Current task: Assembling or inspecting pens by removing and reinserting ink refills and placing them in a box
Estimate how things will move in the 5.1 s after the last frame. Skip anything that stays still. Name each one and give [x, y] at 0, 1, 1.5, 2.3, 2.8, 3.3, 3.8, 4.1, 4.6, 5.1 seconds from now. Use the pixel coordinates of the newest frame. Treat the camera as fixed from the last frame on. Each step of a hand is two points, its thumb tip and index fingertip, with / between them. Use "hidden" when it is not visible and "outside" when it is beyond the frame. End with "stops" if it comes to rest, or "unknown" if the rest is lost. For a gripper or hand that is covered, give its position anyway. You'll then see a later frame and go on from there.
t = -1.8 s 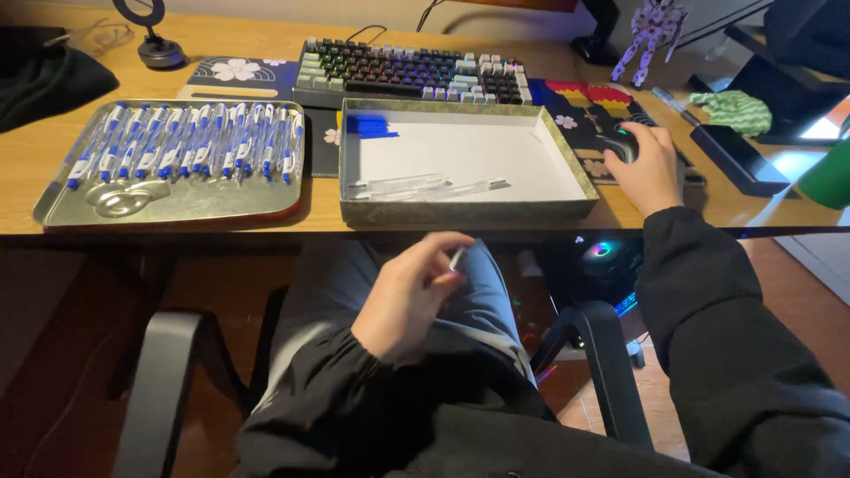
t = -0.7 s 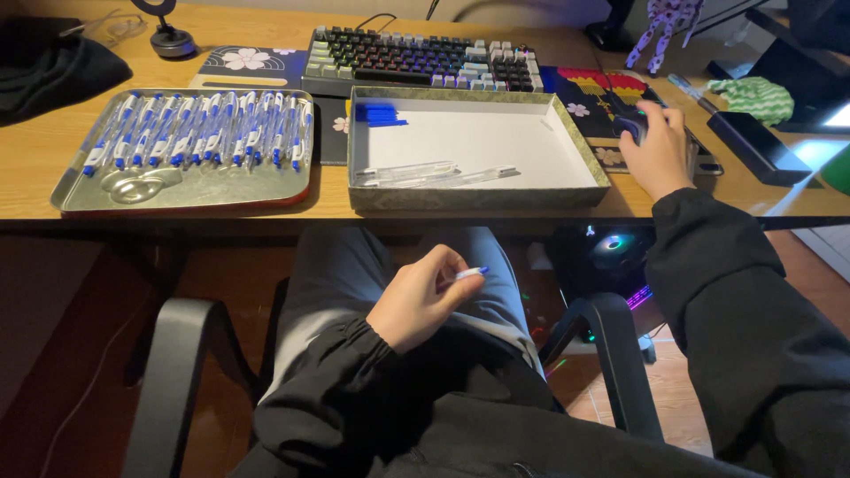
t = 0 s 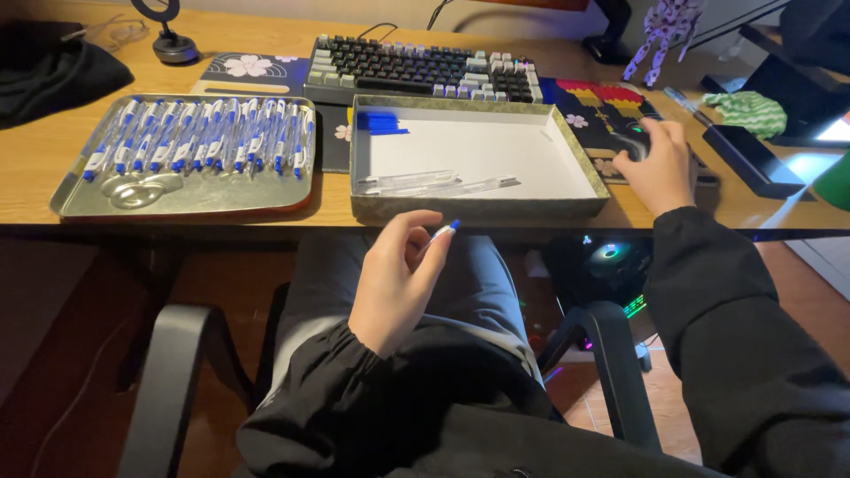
blue and white retractable pen: [437, 239] [476, 285] [478, 285] [482, 302] [477, 291] [470, 290] [472, 272] [412, 232] [144, 123] [166, 125]
left hand: [447, 237]/[443, 222] [484, 295]/[477, 299] [478, 297]/[485, 287] [489, 317]/[494, 280] [485, 307]/[496, 252] [483, 287]/[489, 256] [480, 281]/[477, 266] [401, 220]/[405, 217] [129, 134]/[129, 119] [151, 129]/[148, 117]
right hand: [624, 154]/[642, 124] [628, 155]/[649, 124] [629, 155]/[645, 129] [624, 159]/[636, 132] [614, 160]/[615, 135] [613, 158]/[615, 133] [612, 156]/[612, 135] [614, 156]/[617, 128] [613, 157]/[623, 128] [615, 157]/[624, 130]

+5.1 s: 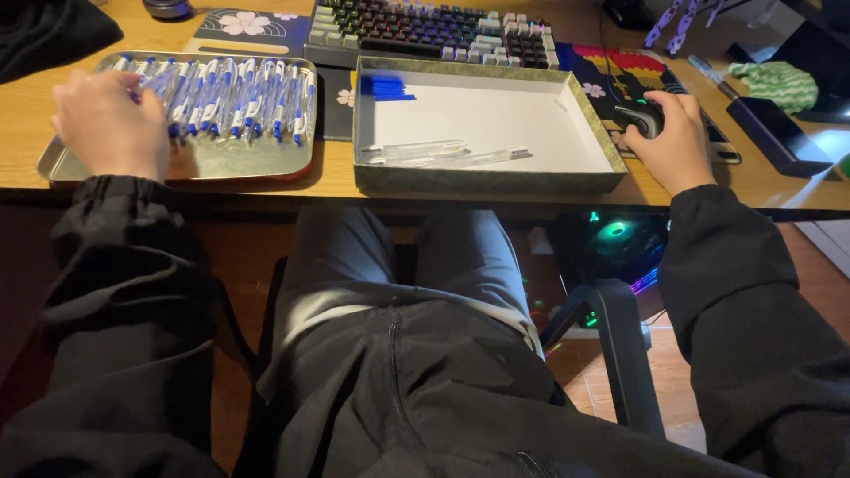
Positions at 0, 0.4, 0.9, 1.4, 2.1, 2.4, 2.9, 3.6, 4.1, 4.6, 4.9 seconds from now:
clear pen barrel with white clip: [420, 147] [420, 147] [420, 147] [422, 146] [424, 143] [387, 28] [299, 117] [369, 151] [408, 169] [413, 166] [416, 168]
left hand: [140, 90]/[136, 77] outside/[46, 43] [160, 68]/[150, 58] [450, 146]/[435, 153] [413, 142]/[420, 141] [388, 40]/[389, 26] [297, 140]/[299, 119] [360, 144]/[371, 147] [404, 187]/[421, 166] [410, 179]/[426, 158] [415, 181]/[426, 169]
right hand: [632, 129]/[644, 100] [630, 128]/[645, 95] [631, 129]/[644, 99] [562, 102]/[548, 103] [545, 91]/[536, 112] [569, 103]/[544, 100] [564, 99]/[558, 118] [506, 79]/[502, 73] [457, 117]/[456, 108] [458, 132]/[452, 122] [458, 135]/[456, 121]

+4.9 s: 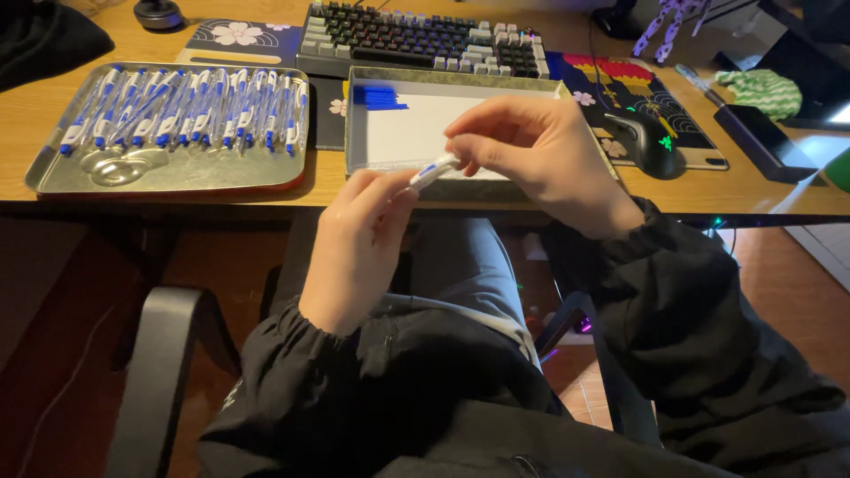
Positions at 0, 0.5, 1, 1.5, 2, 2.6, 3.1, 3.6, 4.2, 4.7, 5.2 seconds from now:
clear pen barrel with white clip: [409, 185] [411, 189] [421, 202] [424, 204] [409, 191] [407, 199] [421, 224] [415, 220] [406, 223] [404, 220] [388, 205]
thin blue ink refill: hidden hidden hidden [539, 180] [564, 112] [593, 145] [518, 187] [504, 173] [511, 165] [496, 170] [406, 189]
left hand: [408, 196]/[420, 183] [413, 199]/[423, 183] [421, 211]/[432, 194] [421, 214]/[435, 199] [405, 210]/[417, 174] [419, 208]/[422, 182] [443, 225]/[464, 201] [439, 220]/[456, 200] [436, 218]/[445, 208] [433, 215]/[443, 205] [407, 200]/[405, 167]
right hand: [450, 151]/[448, 137] [474, 159]/[453, 129] [549, 192]/[547, 183] [557, 181]/[555, 183] [562, 117]/[553, 111] [653, 158]/[536, 111] [600, 144]/[493, 195] [579, 122]/[497, 174] [593, 113]/[507, 163] [576, 117]/[491, 168] [412, 96]/[401, 113]

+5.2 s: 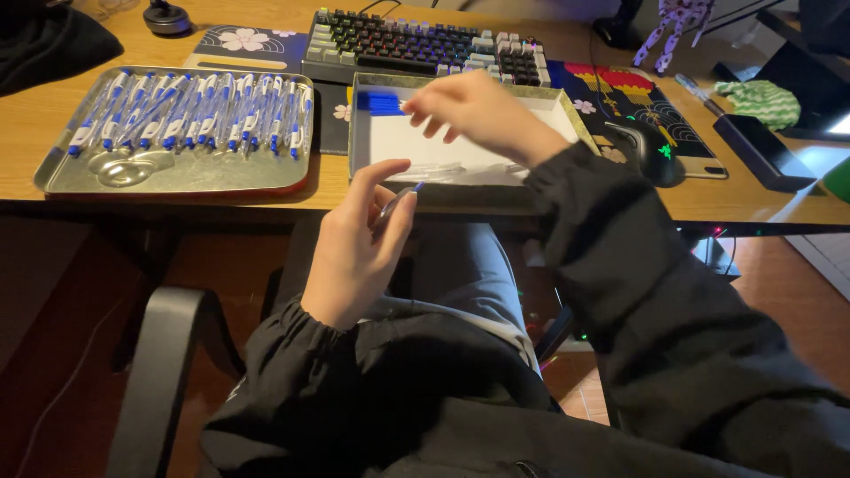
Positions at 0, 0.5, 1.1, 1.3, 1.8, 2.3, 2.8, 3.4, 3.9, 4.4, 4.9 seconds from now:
clear pen barrel with white clip: [392, 207] [374, 216] [381, 216] [384, 215] [404, 224] [434, 240] [432, 243] [429, 247] [434, 249] [424, 225] [452, 237]
blue pen plunger: hidden hidden [412, 137] [433, 131] [489, 160] [488, 211] [489, 216] [484, 225] [477, 232] [483, 212] [507, 227]
left hand: [410, 202]/[409, 170] [402, 207]/[402, 176] [406, 212]/[409, 181] [406, 212]/[412, 186] [427, 221]/[443, 206] [462, 238]/[464, 221] [465, 237]/[464, 222] [465, 238]/[464, 228] [469, 240]/[471, 229] [423, 237]/[433, 222] [459, 246]/[463, 235]
right hand: [416, 101]/[405, 118] [395, 141]/[401, 133] [431, 137]/[434, 138] [437, 149]/[451, 143] [478, 167]/[475, 156] [489, 209]/[489, 198] [490, 221]/[481, 206] [498, 216]/[495, 210] [479, 229]/[477, 219] [538, 183]/[518, 160] [526, 205]/[542, 134]

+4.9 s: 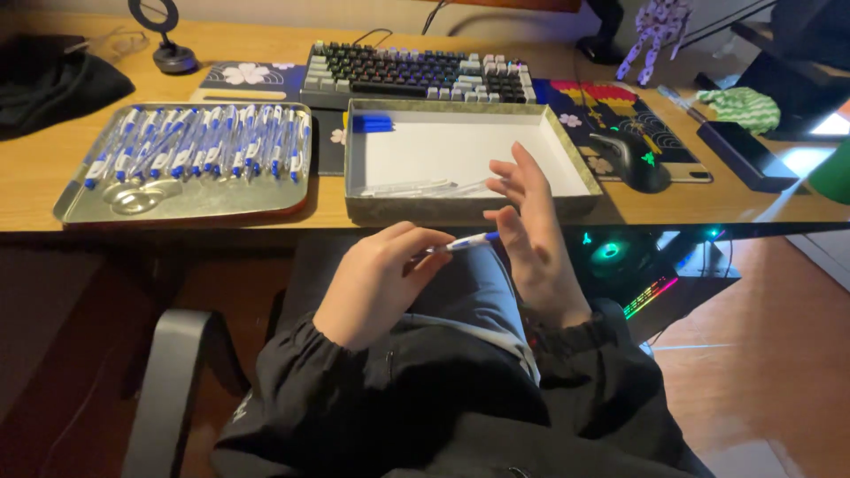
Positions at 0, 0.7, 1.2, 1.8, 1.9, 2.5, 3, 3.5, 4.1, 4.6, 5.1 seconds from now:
clear pen barrel with white clip: [441, 248] [436, 231] [448, 251] [437, 233] [439, 237] [271, 166] [153, 148] [156, 153] [176, 150] [174, 153] [172, 158]
blue pen plunger: [491, 236] [472, 222] [475, 220] [479, 218] [481, 225] hidden hidden hidden hidden hidden hidden
left hand: [448, 256]/[451, 245] [429, 248]/[440, 236] [455, 264]/[456, 254] [434, 245]/[439, 240] [433, 248]/[436, 244] [279, 166]/[281, 173] [138, 156]/[145, 144] [130, 150]/[142, 148] [166, 149]/[169, 153] [222, 123]/[228, 152] [422, 204]/[417, 213]
right hand: [503, 213]/[518, 149] [514, 214]/[514, 151] [484, 238]/[481, 166] [531, 206]/[518, 160] [543, 194]/[528, 157] [578, 182]/[572, 160] [553, 192]/[549, 167] [549, 198]/[547, 172] [533, 161]/[519, 150] [494, 146]/[496, 112] [487, 152]/[501, 130]

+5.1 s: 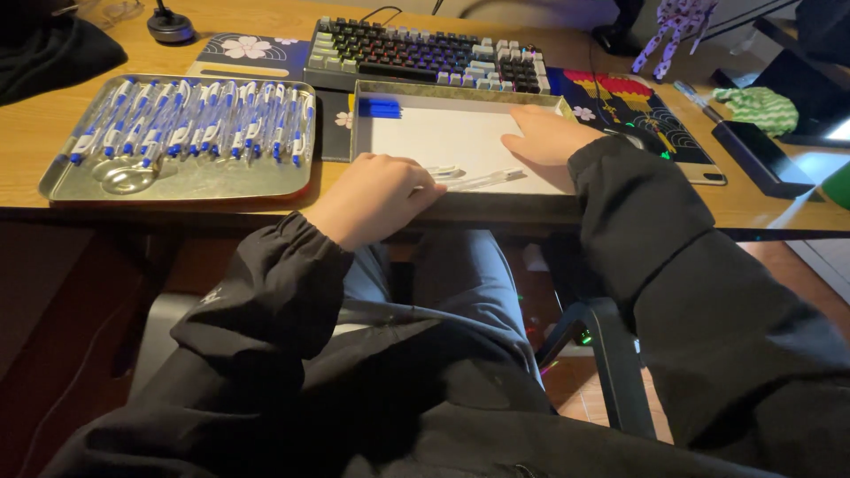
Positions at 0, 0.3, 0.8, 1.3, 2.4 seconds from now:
left hand: [431, 189]/[424, 198] [418, 162]/[418, 171] [414, 187]/[414, 181] [418, 179]/[419, 172] [433, 193]/[435, 179]
right hand: [499, 137]/[514, 114] [505, 141]/[517, 122] [586, 89]/[584, 100] [573, 212]/[570, 201] [567, 211]/[565, 205]

